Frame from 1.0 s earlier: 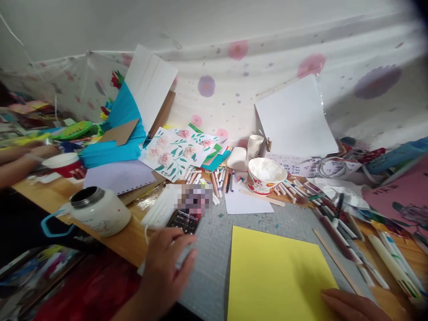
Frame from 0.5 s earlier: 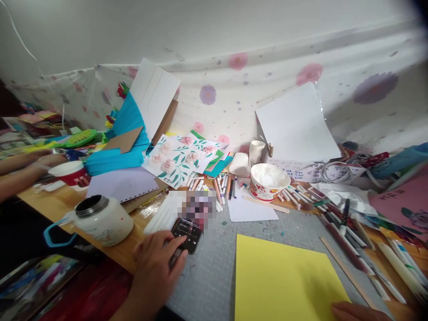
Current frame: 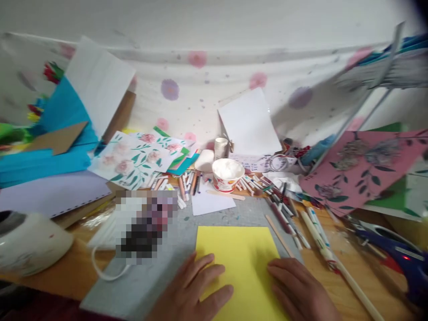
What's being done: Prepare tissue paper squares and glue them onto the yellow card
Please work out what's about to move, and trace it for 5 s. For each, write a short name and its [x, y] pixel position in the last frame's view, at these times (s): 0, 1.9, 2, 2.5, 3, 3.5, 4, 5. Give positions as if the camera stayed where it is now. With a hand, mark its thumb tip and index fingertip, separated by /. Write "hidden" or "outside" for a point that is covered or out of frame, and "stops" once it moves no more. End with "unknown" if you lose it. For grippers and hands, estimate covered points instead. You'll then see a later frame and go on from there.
right hand: [275, 283]/[267, 274] [274, 287]/[265, 282] [275, 287]/[266, 283] [276, 284]/[268, 283] [277, 283]/[268, 281] [276, 278]/[266, 271] stops

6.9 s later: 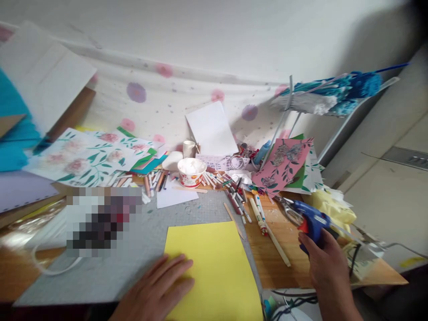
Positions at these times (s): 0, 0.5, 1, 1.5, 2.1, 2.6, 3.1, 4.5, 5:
blue hot glue gun: [313, 219] [228, 251] [220, 262] [220, 267] [227, 256] [236, 252] [240, 255] [241, 269] [237, 272]
left hand: outside/[195, 288] [186, 315]/[193, 285] [179, 308]/[192, 287] [177, 305]/[192, 286] [177, 310]/[193, 287] [178, 300]/[193, 285] [177, 292]/[188, 284] [195, 234]/[201, 239] [195, 242]/[198, 251]
right hand: [298, 230]/[301, 227] [225, 263]/[224, 256] [220, 268]/[223, 272] [230, 267]/[226, 273] [218, 266]/[221, 268] [221, 264]/[228, 266] [224, 265]/[231, 272] [223, 284]/[221, 279] [218, 282]/[228, 294]

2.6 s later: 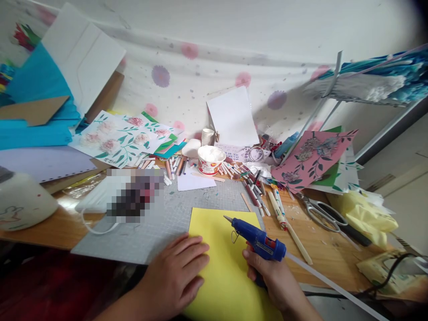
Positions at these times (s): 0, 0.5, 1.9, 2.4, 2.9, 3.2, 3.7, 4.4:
blue hot glue gun: [259, 240] [263, 243] [267, 261] [263, 262] [265, 263] [264, 266] [267, 267] [267, 270]
left hand: [199, 273]/[213, 263] [198, 266]/[209, 261] [217, 216]/[223, 223] [217, 224]/[221, 233] [220, 222]/[219, 230] [218, 228]/[217, 234] [219, 219]/[222, 230] [218, 225]/[215, 231]
right hand: [242, 248]/[247, 252] [244, 250]/[249, 258] [242, 268]/[239, 262] [238, 265]/[247, 277] [239, 267]/[247, 278] [239, 269]/[243, 278] [242, 271]/[244, 278] [241, 274]/[244, 280]

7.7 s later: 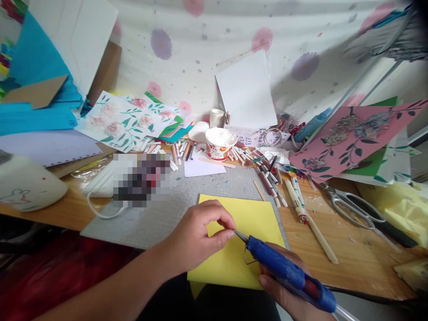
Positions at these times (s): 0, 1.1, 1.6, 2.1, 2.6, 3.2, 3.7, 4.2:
blue hot glue gun: [288, 272] [298, 250] [291, 249] [290, 252] [250, 239] [213, 226] [204, 234] [195, 220]
yellow card: [236, 241] [236, 241] [236, 241] [236, 241] [236, 241] [244, 237] [226, 235] [226, 235]
left hand: [230, 231]/[235, 234] [164, 235]/[158, 243] unknown
right hand: [256, 275]/[260, 281] [270, 260]/[274, 271] [268, 263]/[270, 272] [266, 263]/[268, 271] unknown

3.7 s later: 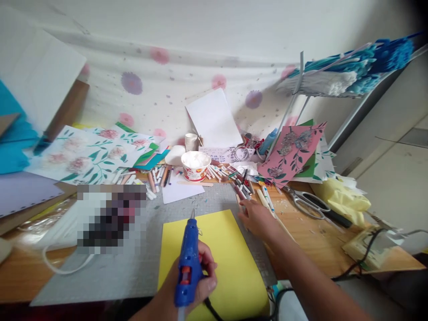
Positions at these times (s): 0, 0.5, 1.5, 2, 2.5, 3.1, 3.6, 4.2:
blue hot glue gun: [188, 262] [176, 249] [171, 257] [172, 254] [172, 251] [171, 259] [172, 259] [172, 248]
flat wooden craft stick: hidden hidden [257, 251] [253, 255] [251, 252] [245, 264] [239, 264] [225, 259]
left hand: [216, 281]/[210, 269] [188, 265]/[205, 261] [188, 283]/[200, 314] unknown
right hand: [237, 212]/[237, 206] [238, 200]/[240, 202] [246, 247]/[236, 240] [244, 254]/[233, 241] [239, 253]/[234, 243] [231, 256]/[227, 243] [230, 257]/[223, 243] [222, 256]/[211, 247]

